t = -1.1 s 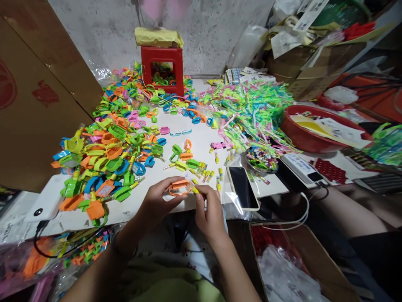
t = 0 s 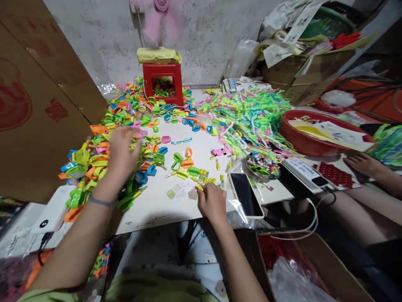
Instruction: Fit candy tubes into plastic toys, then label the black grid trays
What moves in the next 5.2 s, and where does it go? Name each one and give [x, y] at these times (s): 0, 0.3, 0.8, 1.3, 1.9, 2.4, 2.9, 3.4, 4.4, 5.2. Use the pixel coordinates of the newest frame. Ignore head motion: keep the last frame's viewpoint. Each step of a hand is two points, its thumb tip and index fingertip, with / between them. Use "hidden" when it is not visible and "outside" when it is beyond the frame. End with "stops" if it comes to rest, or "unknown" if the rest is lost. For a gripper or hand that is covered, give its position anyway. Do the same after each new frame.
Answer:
yellow plastic toy: [182, 174] [183, 173] [182, 188] [186, 196] [186, 204] [133, 164] hidden hidden hidden hidden
yellow candy tube: [200, 188] [202, 194] [190, 206] [203, 200] [201, 208] [146, 164] hidden hidden hidden hidden
green plastic toy: [176, 165] [176, 165] [176, 165] [176, 165] [176, 165] [176, 165] [177, 162] [187, 173] [181, 202] hidden
yellow candy tube: hidden hidden hidden hidden hidden hidden [194, 180] [201, 191] [193, 209] hidden
left hand: [144, 141]/[142, 130] [185, 174]/[186, 171] [184, 187]/[181, 180] [194, 205]/[189, 188] [194, 209]/[191, 195] [141, 164]/[137, 154] [180, 165]/[178, 161] [185, 170]/[186, 162] [188, 207]/[183, 196] [194, 167]/[195, 163]
right hand: [200, 189]/[202, 190] [204, 195]/[204, 196] [191, 208]/[188, 206] [207, 203]/[202, 196] [198, 209]/[201, 212] [190, 198]/[192, 187] [196, 180]/[199, 181] [202, 193]/[198, 188] [190, 207]/[194, 211] [206, 184]/[213, 184]

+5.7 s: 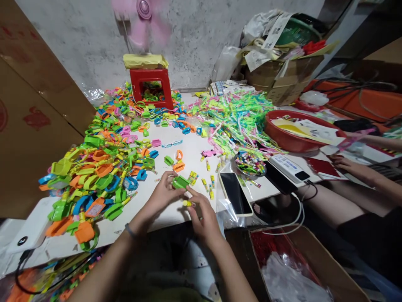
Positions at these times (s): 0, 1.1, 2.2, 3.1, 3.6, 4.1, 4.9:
green plastic toy: [180, 183] [174, 201] [156, 203] hidden hidden hidden hidden
yellow candy tube: [187, 203] [194, 201] [171, 211] hidden hidden hidden hidden
green plastic toy: [169, 160] [169, 160] [169, 160] [171, 160] [171, 163] [166, 194] [169, 201]
yellow candy tube: hidden hidden hidden hidden [193, 181] [183, 194] [181, 201]
left hand: [186, 187]/[179, 176] [184, 209]/[179, 190] [167, 209]/[168, 202] [169, 157]/[172, 155] [177, 164]/[173, 160] [176, 200]/[172, 186] [178, 207]/[173, 194]
right hand: [189, 206]/[187, 204] [195, 202]/[192, 199] [166, 209]/[170, 212] [196, 186]/[191, 182] [199, 188]/[192, 182] [184, 194]/[181, 190] [186, 203]/[180, 204]

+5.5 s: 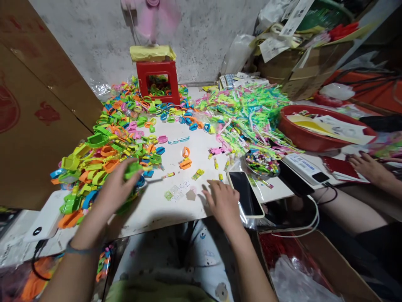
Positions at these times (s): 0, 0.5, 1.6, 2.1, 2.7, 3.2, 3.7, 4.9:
green plastic toy: [132, 171] [93, 130] hidden hidden hidden hidden hidden hidden
orange plastic toy: [185, 164] [185, 164] [189, 189] [184, 203] [184, 216] [157, 200] [93, 133] hidden
yellow candy tube: hidden [208, 185] [201, 212] [203, 207] [196, 214] [171, 207] hidden hidden
orange plastic toy: [186, 153] [186, 153] [186, 153] [186, 153] [186, 153] [186, 153] [186, 153] [190, 192]
yellow candy tube: [198, 174] [198, 174] [198, 174] [198, 174] [198, 174] [198, 174] hidden [211, 201]
left hand: [143, 170]/[139, 160] [103, 125]/[97, 127] [189, 189]/[187, 182] [194, 211]/[193, 190] [194, 217]/[187, 220] [163, 203]/[160, 209] [103, 129]/[87, 130] [198, 201]/[187, 182]
right hand: [204, 192]/[206, 183] [209, 190]/[209, 190] [199, 213]/[192, 208] [202, 209]/[200, 206] [199, 215]/[197, 221] [185, 210]/[184, 196] [199, 179]/[201, 179] [209, 203]/[208, 196]

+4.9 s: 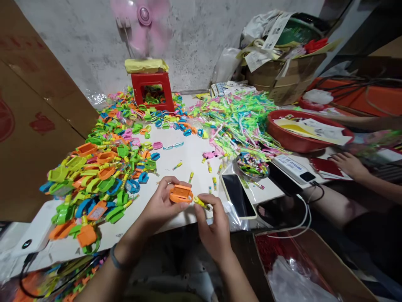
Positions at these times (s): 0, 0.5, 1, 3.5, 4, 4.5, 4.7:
orange plastic toy: [181, 195] [175, 201] [134, 179] hidden hidden hidden hidden
yellow candy tube: [200, 202] [191, 206] [153, 179] hidden hidden hidden hidden
bunch of colorful plastic toys: hidden hidden [155, 118] [164, 129] [180, 138] [202, 151] [202, 152]
left hand: [188, 202]/[178, 185] [186, 208]/[179, 191] [145, 179]/[139, 173] [159, 116]/[157, 118] unknown
right hand: [199, 204]/[198, 198] [189, 210]/[189, 202] [181, 197]/[183, 185] unknown

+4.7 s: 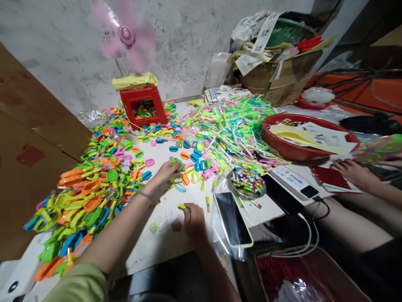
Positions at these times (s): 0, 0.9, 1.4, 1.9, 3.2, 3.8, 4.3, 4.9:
green plastic toy: [178, 164] [146, 260] [142, 269] [147, 273] hidden hidden hidden hidden
yellow candy tube: [183, 207] [158, 283] [162, 269] hidden hidden hidden hidden hidden
pink plastic toy: hidden hidden hidden hidden hidden hidden [182, 202] [163, 246]
yellow candy tube: hidden [184, 236] [184, 236] [184, 236] [195, 241] [203, 239] [198, 236] [171, 253]
left hand: [184, 162]/[178, 168] [148, 262]/[156, 244] [151, 282]/[153, 251] [155, 281]/[160, 248] [179, 162]/[177, 160] [195, 168]/[191, 169] [185, 198]/[182, 191] [171, 262]/[169, 238]
right hand: [188, 209]/[183, 208] [164, 270]/[157, 262] [163, 271]/[159, 267] [163, 276]/[166, 283] [191, 244]/[192, 234] [199, 247]/[200, 235] [201, 232]/[193, 233] [176, 253]/[169, 248]

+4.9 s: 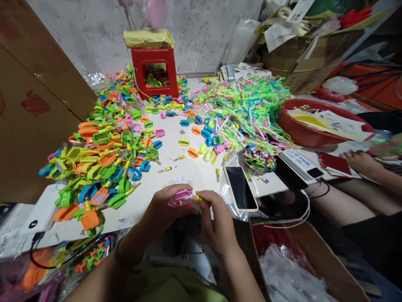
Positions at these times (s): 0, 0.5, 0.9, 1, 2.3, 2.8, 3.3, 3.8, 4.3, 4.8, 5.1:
pink plastic toy: [181, 199] [171, 204] [79, 141] [75, 134] [66, 147] [66, 147] [66, 147] [66, 147] [66, 147] [66, 147] hidden
pink plastic toy: [163, 115] [163, 115] [163, 115] [163, 115] [163, 115] [168, 115] [173, 116] [196, 186] [186, 199] [135, 178] [70, 129]
yellow candy tube: [218, 174] [218, 174] [217, 171] [217, 171] [213, 196] [209, 196] [205, 195] [218, 193] [203, 202] [150, 177] hidden
left hand: [195, 207]/[191, 190] [181, 210]/[179, 209] [92, 140]/[82, 132] [87, 131]/[73, 120] [165, 131]/[162, 128] unknown
right hand: [201, 200]/[193, 196] [183, 214]/[183, 217] [210, 180]/[210, 172] [214, 178]/[215, 173] [218, 197]/[213, 192] unknown

